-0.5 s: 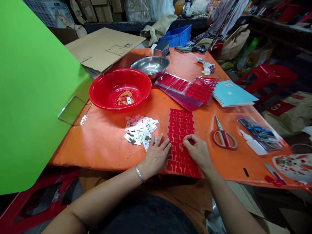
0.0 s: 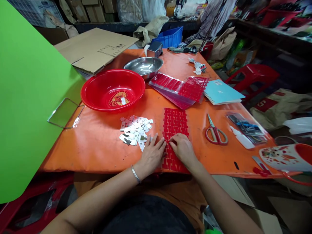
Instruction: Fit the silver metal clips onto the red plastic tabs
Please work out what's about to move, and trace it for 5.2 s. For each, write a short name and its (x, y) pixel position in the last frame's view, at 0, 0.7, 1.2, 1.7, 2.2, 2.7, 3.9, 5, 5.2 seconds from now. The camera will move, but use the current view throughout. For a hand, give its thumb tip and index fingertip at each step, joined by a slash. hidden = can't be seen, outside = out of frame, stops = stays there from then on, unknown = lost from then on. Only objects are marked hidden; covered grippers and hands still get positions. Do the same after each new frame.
silver metal clip: hidden hidden (145, 143) (150, 148) (151, 149) (152, 148) (155, 148) (123, 102) (120, 103)
small red plastic tab: (168, 142) (174, 143) (159, 147) (152, 150) (152, 151) (153, 149) (155, 148) (125, 105) hidden
left hand: (165, 151)/(166, 142) (148, 137)/(149, 137) (143, 144)/(141, 144) (155, 153)/(155, 148) (156, 153)/(156, 147) (155, 153)/(156, 147) (157, 150)/(157, 148) (121, 110)/(123, 105) (112, 102)/(112, 96)
right hand: (171, 140)/(169, 143) (172, 141)/(178, 140) (159, 146)/(164, 145) (152, 148)/(157, 148) (152, 149)/(156, 149) (152, 149)/(156, 149) (157, 145)/(159, 147) (179, 138)/(176, 139) (179, 142)/(178, 142)

